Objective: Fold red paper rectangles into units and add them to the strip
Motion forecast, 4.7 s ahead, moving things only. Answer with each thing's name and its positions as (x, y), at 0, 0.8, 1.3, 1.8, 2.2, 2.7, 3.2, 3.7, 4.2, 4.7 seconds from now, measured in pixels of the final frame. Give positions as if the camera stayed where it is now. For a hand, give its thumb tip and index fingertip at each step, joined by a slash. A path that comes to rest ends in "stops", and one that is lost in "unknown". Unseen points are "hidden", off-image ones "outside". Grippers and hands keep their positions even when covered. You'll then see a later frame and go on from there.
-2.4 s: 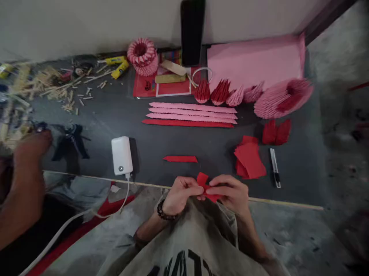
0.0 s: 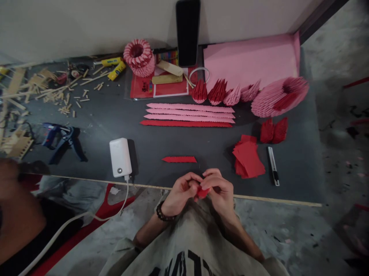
small folded red paper unit: (202, 192) (197, 178) (195, 178) (194, 178) (193, 179) (192, 179) (195, 180) (196, 175) stops
left hand: (197, 186)/(206, 184) (194, 176)/(197, 184) (188, 174)/(192, 183) (196, 175)/(196, 175) (196, 175)/(197, 175) (198, 178)/(197, 177) (196, 176)/(198, 180) (202, 178)/(200, 177) (198, 177)/(200, 183) (201, 182)/(201, 185)
right hand: (204, 186)/(202, 191) (202, 180)/(201, 184) (202, 180)/(201, 184) (203, 179)/(203, 176) (203, 188)/(196, 186) (203, 189)/(195, 188) (202, 182)/(201, 183) (204, 178)/(204, 179) (206, 181)/(203, 180) (207, 190)/(199, 189)

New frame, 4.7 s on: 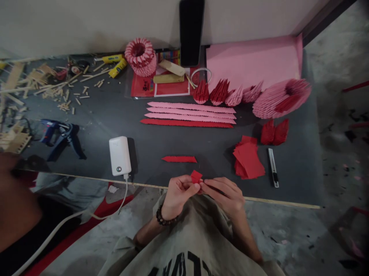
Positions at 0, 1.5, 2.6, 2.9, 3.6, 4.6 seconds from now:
left hand: (201, 183)/(201, 185) (196, 176)/(200, 177) (197, 179)/(200, 180) (196, 177)/(199, 180) (202, 182)/(200, 174) (200, 179)/(200, 180)
right hand: (207, 190)/(199, 189) (197, 183)/(197, 187) (203, 190)/(194, 190) (204, 186)/(203, 181) (205, 178)/(204, 180) (205, 180)/(202, 178)

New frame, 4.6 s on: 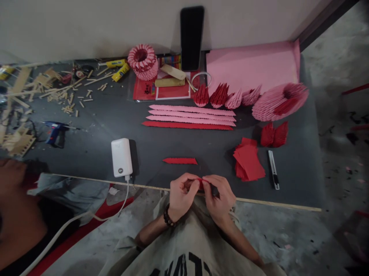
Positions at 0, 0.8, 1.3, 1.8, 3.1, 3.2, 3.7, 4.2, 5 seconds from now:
left hand: (200, 181)/(200, 182) (203, 189)/(199, 186) (197, 180)/(197, 181) (198, 180)/(199, 180) (199, 179)/(199, 181) (197, 179)/(198, 180) (198, 178)/(200, 184) (202, 182)/(202, 184) (202, 185)/(202, 185)
right hand: (206, 182)/(203, 180) (208, 191)/(201, 192) (205, 190)/(206, 179) (204, 182)/(202, 180) (205, 183)/(202, 180) (204, 184)/(202, 182) (202, 186)/(201, 182) (206, 186)/(204, 185) (208, 185)/(206, 184)

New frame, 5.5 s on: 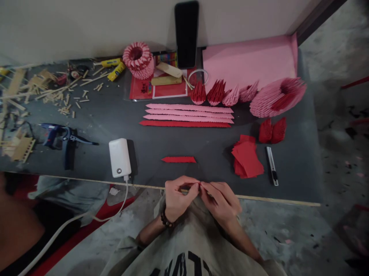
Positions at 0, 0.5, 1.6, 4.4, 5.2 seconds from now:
small folded red paper unit: (199, 184) (197, 183) (205, 195) (204, 193) (203, 189)
short red strip of paper units: (179, 159) (179, 159) (179, 159) hidden (179, 186)
left hand: (198, 183)/(200, 183) (198, 186)/(196, 183) (206, 193)/(203, 180) unknown

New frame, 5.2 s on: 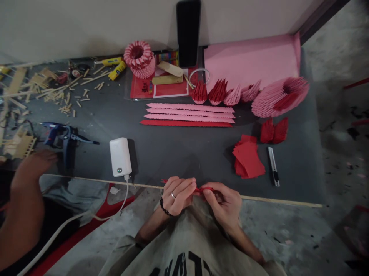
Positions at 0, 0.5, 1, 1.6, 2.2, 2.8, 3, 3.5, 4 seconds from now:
short red strip of paper units: (180, 186) (180, 184) (181, 183) (183, 182) (176, 178) (183, 182) (175, 173) (173, 164) (171, 157)
left hand: (194, 188)/(195, 186) (192, 189)/(197, 185) (194, 187)/(200, 182) (195, 186)/(201, 180) (190, 179)/(190, 174) (194, 186)/(195, 187) (188, 172)/(191, 168) (183, 175)/(186, 163) (182, 170)/(185, 159)
right hand: (205, 189)/(202, 189) (207, 189)/(203, 185) (204, 185)/(202, 185) (203, 184)/(201, 184) (205, 183)/(202, 181) (203, 190)/(200, 190) (213, 180)/(211, 175) (246, 171)/(249, 163) (247, 171)/(248, 170)

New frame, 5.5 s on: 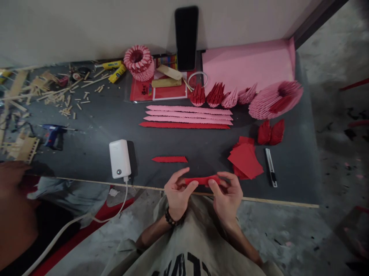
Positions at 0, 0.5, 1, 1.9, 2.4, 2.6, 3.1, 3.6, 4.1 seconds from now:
red paper rectangle: (202, 180) (202, 180) (202, 180) (192, 180) (204, 185) (203, 180) (200, 184) (200, 180) (200, 179)
left hand: (196, 180)/(190, 172) (195, 179)/(194, 180) (196, 178)/(196, 182) (189, 184)/(185, 190) (197, 183)/(195, 184) (194, 181)/(194, 178) (196, 187)/(197, 189) (195, 177)/(191, 179) (195, 177)/(190, 179)
right hand: (210, 180)/(216, 176) (210, 177)/(212, 178) (211, 176)/(213, 177) (239, 180)/(248, 175) (204, 185)/(202, 185) (204, 182)/(204, 185) (198, 184)/(198, 187) stops

